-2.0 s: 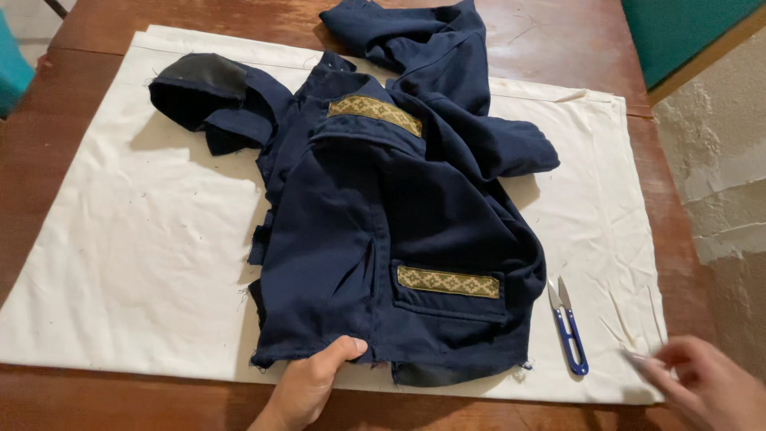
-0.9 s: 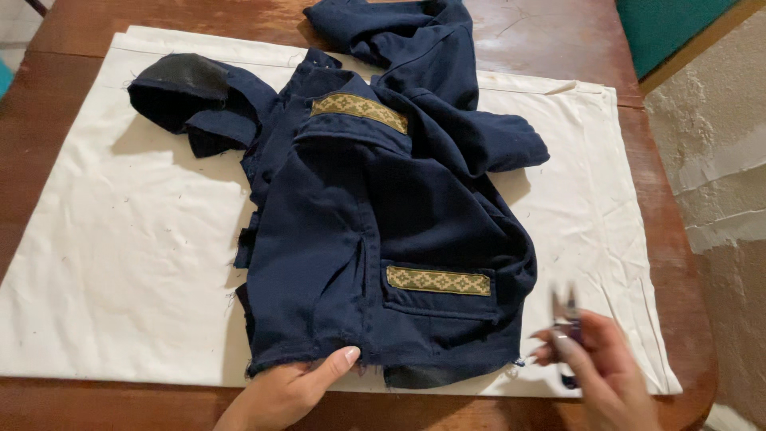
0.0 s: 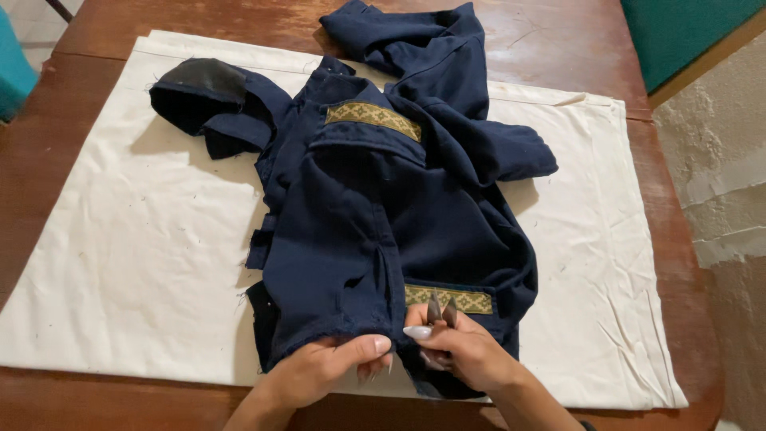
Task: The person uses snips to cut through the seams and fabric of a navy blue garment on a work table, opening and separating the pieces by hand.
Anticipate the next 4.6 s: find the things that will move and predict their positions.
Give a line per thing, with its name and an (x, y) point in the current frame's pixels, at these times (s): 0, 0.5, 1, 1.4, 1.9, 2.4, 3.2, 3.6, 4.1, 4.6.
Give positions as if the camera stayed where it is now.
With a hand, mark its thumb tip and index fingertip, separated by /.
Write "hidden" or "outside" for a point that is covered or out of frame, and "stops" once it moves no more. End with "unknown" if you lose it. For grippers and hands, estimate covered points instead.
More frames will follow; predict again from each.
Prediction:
blue-handled thread snips: (439, 326) (435, 346) (462, 316) (466, 325) (453, 326) (467, 333) (460, 362) (455, 358) (447, 355) (445, 356)
left hand: (384, 339)/(386, 371) (397, 332)/(391, 364) (400, 320)/(388, 352) (400, 333)/(395, 368) (404, 345)/(405, 375) (430, 324)/(409, 347) (425, 317)/(405, 333) (424, 317)/(404, 337) (425, 319)/(415, 348) (423, 322)/(415, 351)
right hand: (415, 335)/(423, 341) (411, 336)/(413, 352) (433, 310)/(443, 329) (437, 319)/(433, 326) (431, 324)/(417, 320) (439, 334)/(432, 335) (463, 337)/(432, 364) (457, 333)/(427, 360) (446, 340)/(428, 359) (443, 332)/(435, 361)

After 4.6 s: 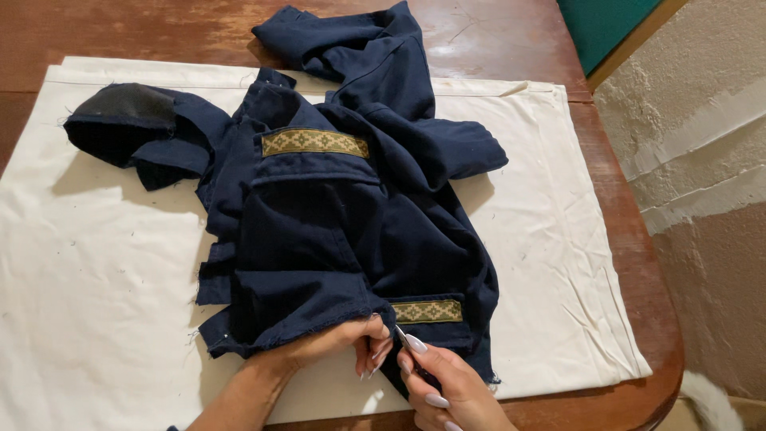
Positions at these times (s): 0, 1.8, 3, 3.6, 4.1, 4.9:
navy blue jacket with gold trim: (349, 218) (337, 228) (347, 221) stops
blue-handled thread snips: (416, 362) (432, 321) (530, 349) (443, 362) (439, 359) (440, 356)
left hand: (387, 333)/(382, 365) (388, 328)/(368, 379) (402, 322)/(377, 354) (401, 324)/(389, 350) (400, 329)/(389, 353) (403, 333)/(395, 352)
right hand: (410, 339)/(404, 370) (419, 341)/(406, 329) (531, 325)/(477, 341) (445, 336)/(413, 374) (441, 342)/(413, 370) (440, 339)/(416, 366)

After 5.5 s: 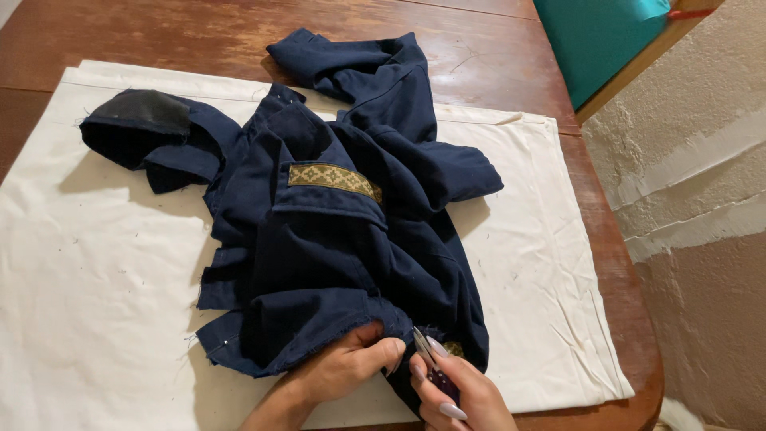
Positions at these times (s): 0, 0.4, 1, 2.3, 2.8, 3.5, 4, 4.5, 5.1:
blue-handled thread snips: (434, 365) (433, 364) (468, 327) (500, 367) (443, 371) (441, 372) (439, 373) (437, 374) (479, 349)
right hand: (433, 345)/(416, 371) (431, 344)/(422, 372) (455, 316)/(446, 332) (492, 348)/(455, 354) (446, 352)/(420, 383) (439, 353)/(422, 381) (434, 350)/(424, 383) (434, 352)/(421, 384) (471, 320)/(460, 347)

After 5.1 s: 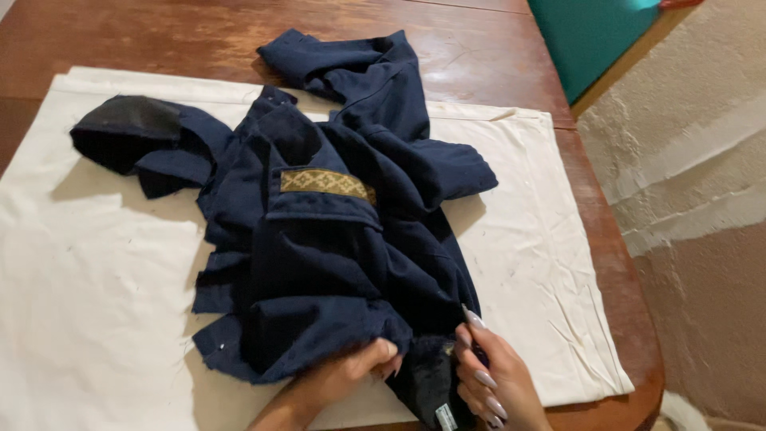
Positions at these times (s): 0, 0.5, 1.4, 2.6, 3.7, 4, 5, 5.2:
blue-handled thread snips: (478, 342) (558, 356) (470, 326) (445, 364) (441, 364) (441, 363) (479, 338) (469, 331)
left hand: (395, 341)/(389, 369) (407, 316)/(392, 337) (416, 305)/(395, 344) (408, 329)/(393, 357) (410, 334)/(392, 359) (411, 333)/(396, 360) (424, 317)/(408, 360) (421, 312)/(407, 357)
right hand: (469, 313)/(458, 340) (546, 339)/(536, 353) (433, 321)/(441, 332) (443, 345)/(422, 376) (434, 342)/(424, 374) (434, 335)/(429, 371) (449, 328)/(457, 347) (439, 322)/(449, 340)

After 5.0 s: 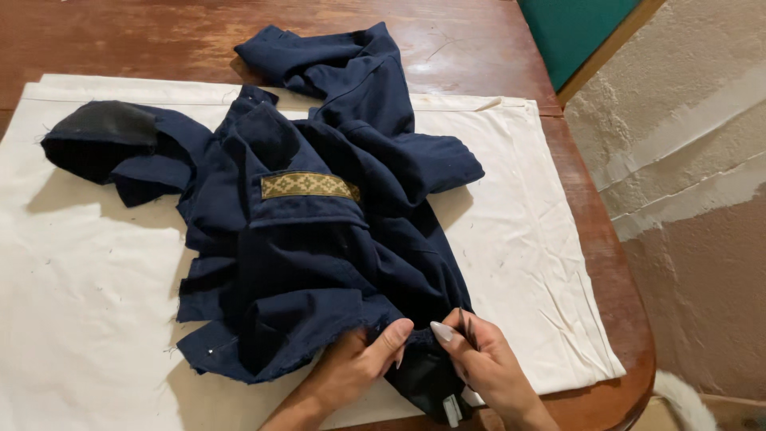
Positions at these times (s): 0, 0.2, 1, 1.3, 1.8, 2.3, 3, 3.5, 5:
blue-handled thread snips: (468, 336) (457, 330) (438, 368) (436, 366) (432, 365) (430, 366) (453, 341) (446, 334) (430, 362)
left hand: (409, 319)/(396, 364) (406, 315)/(395, 361) (392, 332)/(386, 363) (393, 333)/(392, 362) (396, 337)/(386, 366) (394, 341)/(380, 368) (403, 320)/(385, 340) (401, 310)/(395, 355) (394, 334)/(376, 361)
right hand: (437, 328)/(446, 346) (427, 322)/(438, 340) (436, 354)/(407, 377) (435, 352)/(406, 373) (426, 339)/(405, 372) (421, 342)/(413, 374) (422, 330)/(428, 349) (423, 324)/(427, 337) (426, 336)/(406, 362)

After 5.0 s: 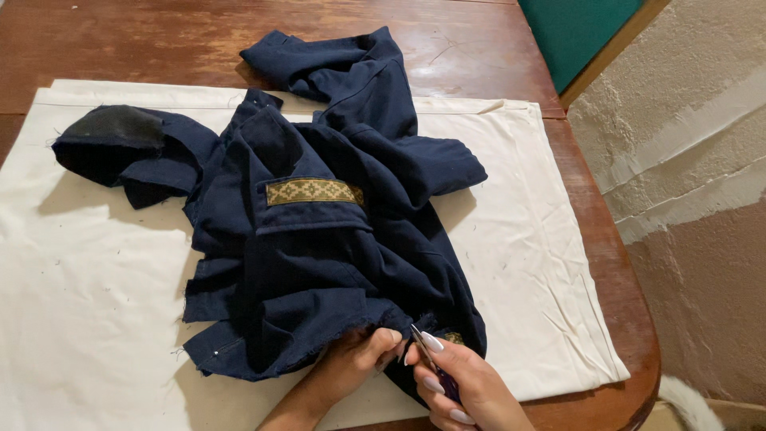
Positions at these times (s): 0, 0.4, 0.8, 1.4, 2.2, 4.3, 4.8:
navy blue jacket with gold trim: (336, 244) (337, 243) (337, 244) (336, 240) (337, 245) (332, 245) (319, 260)
blue-handled thread snips: (432, 363) (437, 356) (466, 326) (471, 325) (432, 330) (500, 287) (500, 287)
left hand: (395, 335)/(378, 362) (395, 336)/(385, 361) (393, 322)/(377, 356) (401, 308)/(382, 362) (368, 328)/(358, 373) unknown
right hand: (427, 337)/(408, 363) (430, 329)/(417, 356) (439, 320)/(435, 324) (441, 317)/(454, 339) (399, 329)/(426, 351) (408, 366)/(412, 364) (452, 295)/(452, 311)

